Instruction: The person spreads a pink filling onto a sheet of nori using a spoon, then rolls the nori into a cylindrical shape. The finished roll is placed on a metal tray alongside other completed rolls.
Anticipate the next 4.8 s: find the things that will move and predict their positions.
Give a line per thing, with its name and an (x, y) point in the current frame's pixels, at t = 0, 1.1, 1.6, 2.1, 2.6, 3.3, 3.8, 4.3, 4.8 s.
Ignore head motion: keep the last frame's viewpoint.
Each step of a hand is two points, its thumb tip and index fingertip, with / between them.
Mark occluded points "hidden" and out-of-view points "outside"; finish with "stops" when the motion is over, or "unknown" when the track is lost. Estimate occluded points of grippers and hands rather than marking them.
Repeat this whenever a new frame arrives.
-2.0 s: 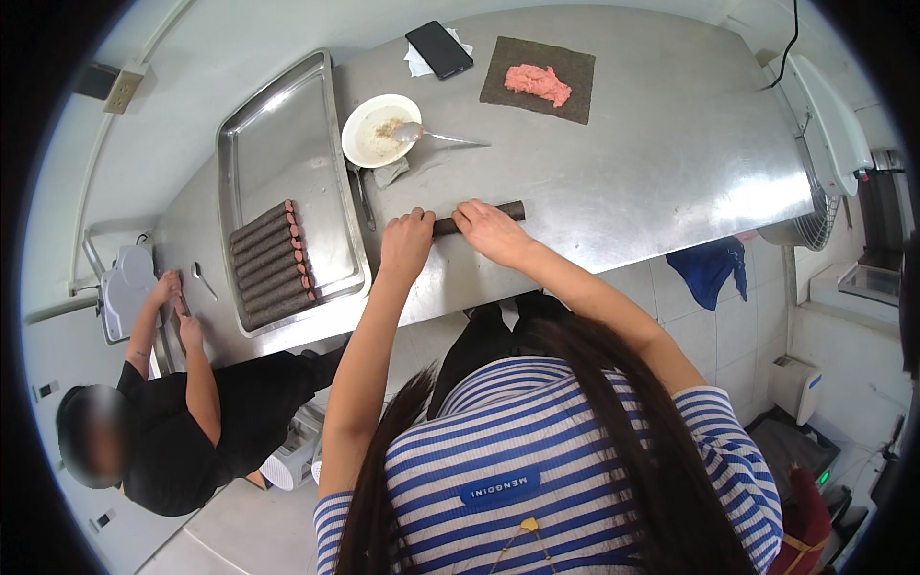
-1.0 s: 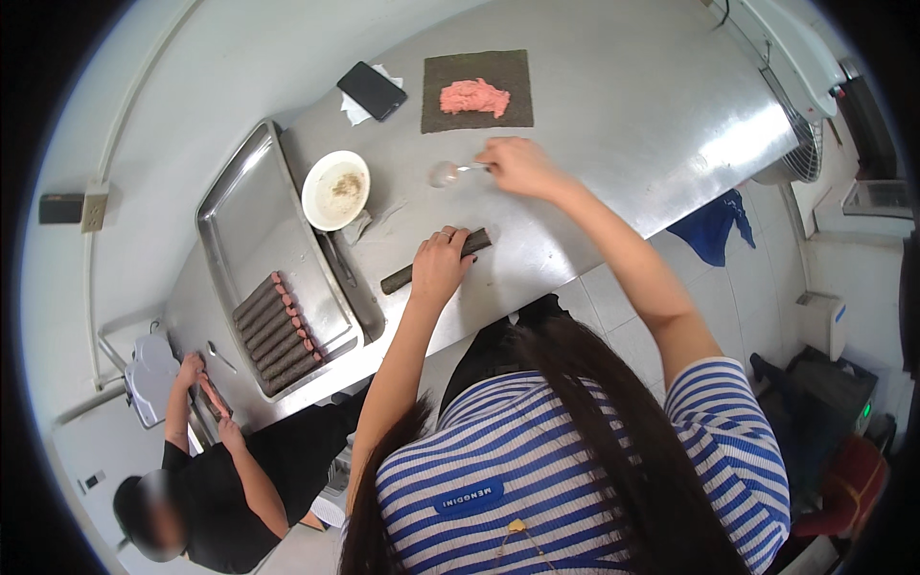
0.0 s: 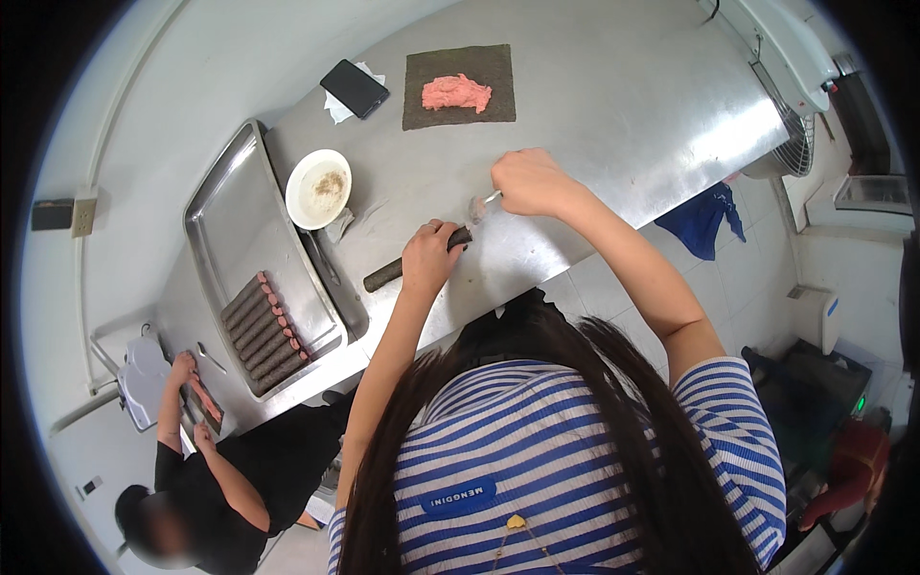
rolled nori cylinder: (418, 260) (425, 251) (426, 249) (411, 263) (414, 260) (407, 269) (442, 308) (445, 333) (345, 313)
metal spoon: (494, 197) (328, 299) (321, 305) (354, 197) (364, 189) stops
left hand: (462, 247)/(455, 231) (456, 245)/(441, 230) (455, 243)/(443, 229) (441, 267)/(424, 241) (397, 284)/(388, 260) (394, 290)/(388, 274) (409, 359)/(417, 368) (448, 353)/(438, 340) (339, 331)/(341, 315)
right hand: (508, 199)/(510, 194) (349, 261)/(351, 255) (339, 265)/(341, 261) (388, 173)/(372, 176) (399, 191)/(383, 175) (446, 256)/(431, 245) (460, 307)/(443, 310) (467, 311)/(446, 311) (385, 291)/(367, 280)

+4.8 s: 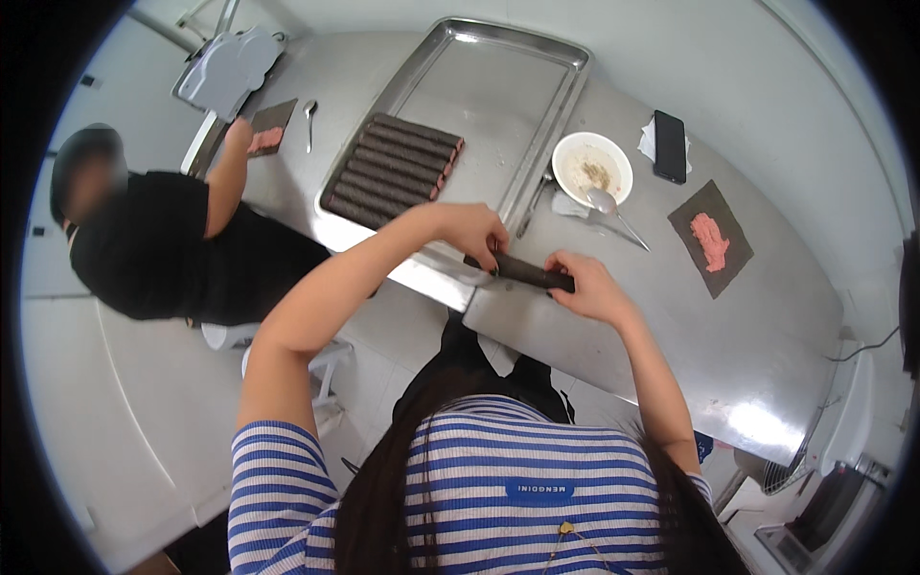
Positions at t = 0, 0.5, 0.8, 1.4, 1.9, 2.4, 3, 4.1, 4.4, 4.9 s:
rolled nori cylinder: (523, 272) (437, 116) (423, 120) stops
metal spoon: (618, 217) (618, 217) (618, 217) (618, 217) (618, 217) (618, 217) (618, 217) (691, 318) (690, 325) (658, 296)
nori sheet with pink filling: (712, 239) (712, 239) (712, 239) (712, 239) (712, 239) (715, 244) (684, 311) (658, 263) (641, 268) (602, 293)
left hand: (486, 268)/(494, 258) (422, 123)/(432, 120) (409, 126)/(419, 122) (394, 119)/(414, 119) (393, 117)/(406, 119) (468, 204)/(494, 200) (586, 347)/(603, 338) (633, 259)/(642, 249) (612, 261)/(622, 250) (572, 290)/(577, 273)
right hand: (552, 291)/(550, 268) (469, 137)/(470, 123) (453, 136)/(453, 123) (460, 137)/(456, 132) (478, 143)/(481, 142) (700, 286)/(709, 280) (628, 282)/(646, 265) (686, 326)/(682, 318) (685, 335)/(681, 325) (653, 303)/(652, 295)

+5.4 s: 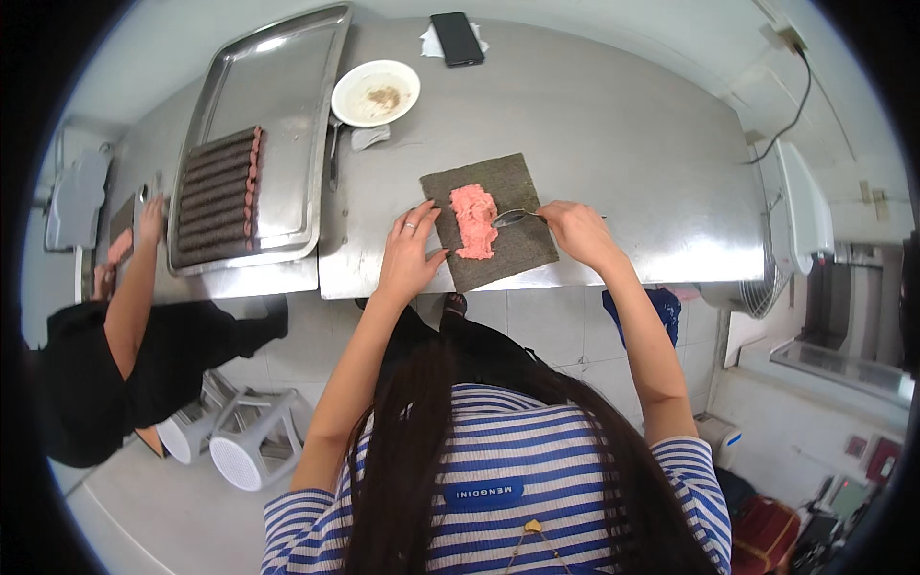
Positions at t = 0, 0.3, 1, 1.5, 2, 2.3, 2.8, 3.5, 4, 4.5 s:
metal spoon: (538, 214) (513, 194) (507, 169) (490, 148) (500, 195) (489, 183) (491, 194) (499, 209) (506, 242) (506, 267)
right hand: (550, 218)/(541, 214) (526, 195)/(515, 191) (518, 166)/(505, 169) (505, 147)/(492, 146) (514, 197)/(502, 192) (500, 184)/(487, 181) (500, 198)/(493, 194) (512, 211)/(510, 209) (528, 245)/(511, 242) (516, 277)/(509, 262)

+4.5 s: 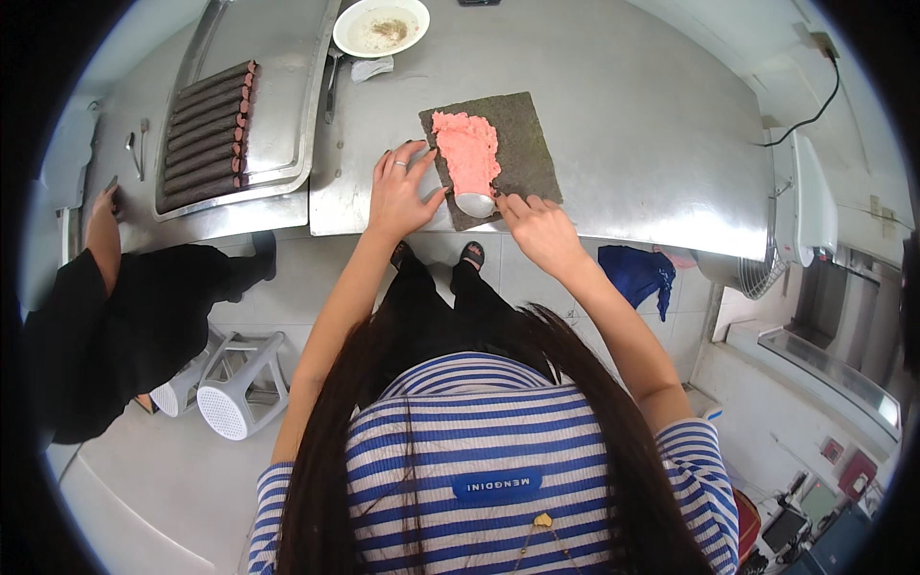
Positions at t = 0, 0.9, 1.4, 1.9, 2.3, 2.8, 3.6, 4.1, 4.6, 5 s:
metal spoon: (506, 210) (511, 144) (495, 166) (511, 170) (511, 219) (505, 228) (519, 202) (494, 158) (498, 137) (482, 115)
left hand: (439, 191)/(434, 153) (515, 123)/(509, 128) (526, 129)/(514, 133) (524, 135)/(521, 128) (525, 137)/(523, 127) (524, 137)/(518, 129) (528, 125)/(521, 131) (529, 114)/(511, 125) (516, 85)/(519, 95) (424, 172)/(431, 153)
right hand: (516, 222)/(510, 205) (527, 151)/(515, 143) (506, 184)/(494, 170) (539, 191)/(525, 179) (519, 238)/(515, 219) (512, 243)/(511, 231) (544, 214)/(522, 197) (495, 181)/(494, 174) (513, 150)/(501, 138) (497, 122)/(488, 116)

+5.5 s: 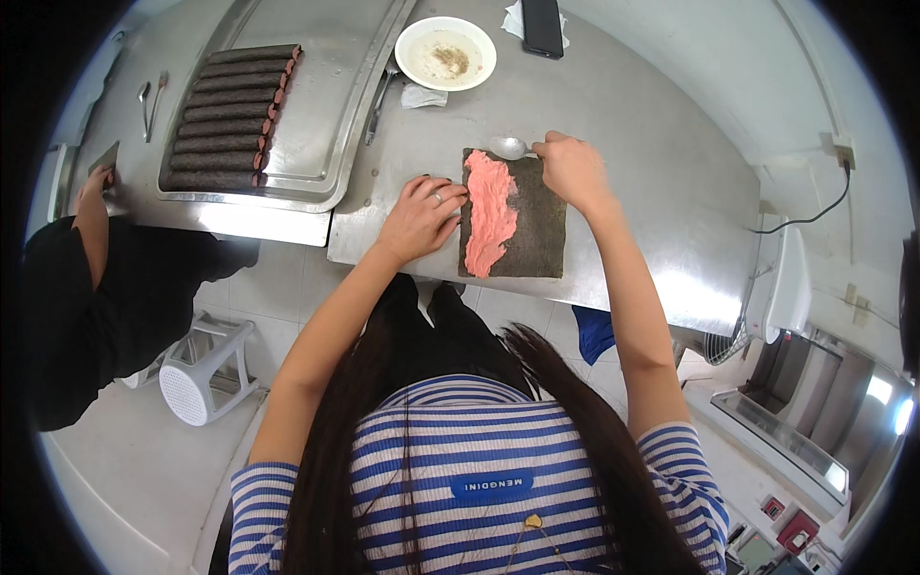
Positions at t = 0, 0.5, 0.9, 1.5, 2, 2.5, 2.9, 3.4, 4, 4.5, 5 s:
metal spoon: (539, 151) (532, 151) (540, 162) (545, 153) (540, 171) (521, 219) (520, 241) (541, 228) (541, 185) (521, 249) (530, 272)
left hand: (453, 219)/(462, 201) (455, 221)/(464, 200) (454, 219)/(463, 200) (453, 220)/(463, 201) (454, 219)/(463, 200) (452, 217)/(462, 198) (452, 215)/(462, 196) (449, 213)/(460, 185) (455, 219)/(459, 181) (451, 238)/(459, 181) (449, 238)/(459, 179)
right hand: (550, 164)/(544, 159) (540, 163)/(536, 160) (552, 175)/(543, 170) (553, 159)/(540, 150) (551, 177)/(537, 172) (539, 231)/(523, 217) (530, 254)/(521, 239) (557, 241)/(542, 226) (555, 199)/(540, 184) (532, 263)/(522, 251) (539, 288)/(529, 270)

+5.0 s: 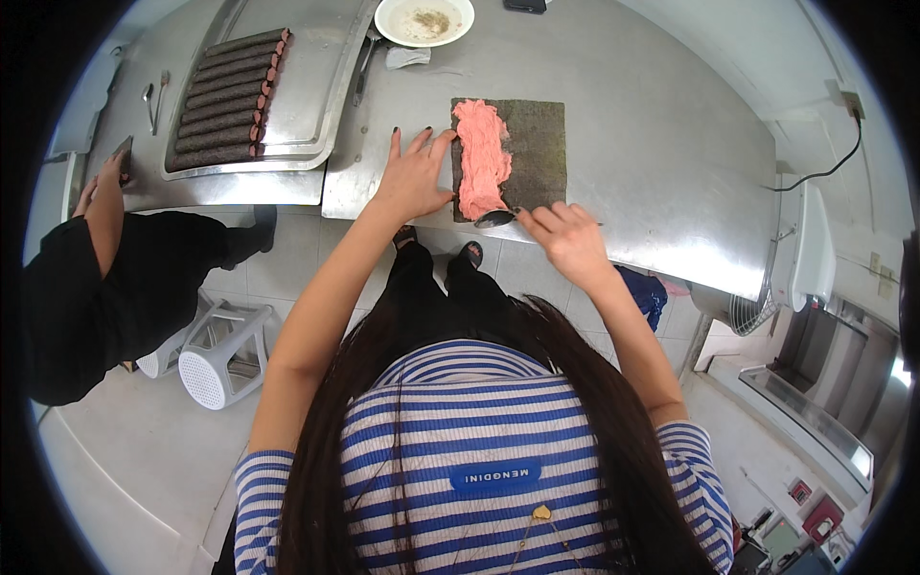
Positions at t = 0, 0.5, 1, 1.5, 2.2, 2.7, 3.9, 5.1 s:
metal spoon: (529, 217) (521, 189) (521, 129) (521, 138) (511, 152) (511, 135) (518, 202) (533, 194)
left hand: (447, 192)/(451, 132) (447, 200)/(453, 132) (449, 201)/(451, 130) (449, 203)/(452, 139) (449, 204)/(451, 143) (449, 204)/(446, 137) (449, 210)/(449, 145) (448, 214)/(449, 144)
right hand: (540, 233)/(528, 215) (530, 200)/(522, 188) (534, 139)/(519, 129) (534, 145)/(519, 135) (521, 162)/(514, 158) (514, 142)/(510, 139) (525, 217)/(521, 210) (539, 211)/(525, 194)

